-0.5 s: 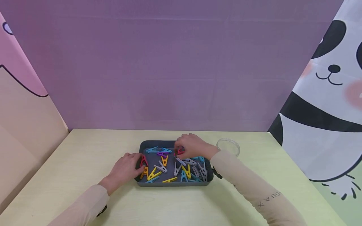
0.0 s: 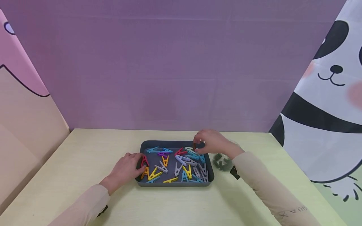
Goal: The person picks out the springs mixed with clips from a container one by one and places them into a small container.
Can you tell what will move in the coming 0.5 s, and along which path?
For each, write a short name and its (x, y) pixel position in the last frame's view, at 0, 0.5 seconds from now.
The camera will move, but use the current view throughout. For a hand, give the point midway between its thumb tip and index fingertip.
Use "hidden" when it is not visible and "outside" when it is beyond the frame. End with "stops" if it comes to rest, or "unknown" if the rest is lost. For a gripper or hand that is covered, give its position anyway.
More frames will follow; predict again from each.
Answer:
small dark metal spring: (194, 146) (212, 140)
right hand: (202, 148) (218, 142)

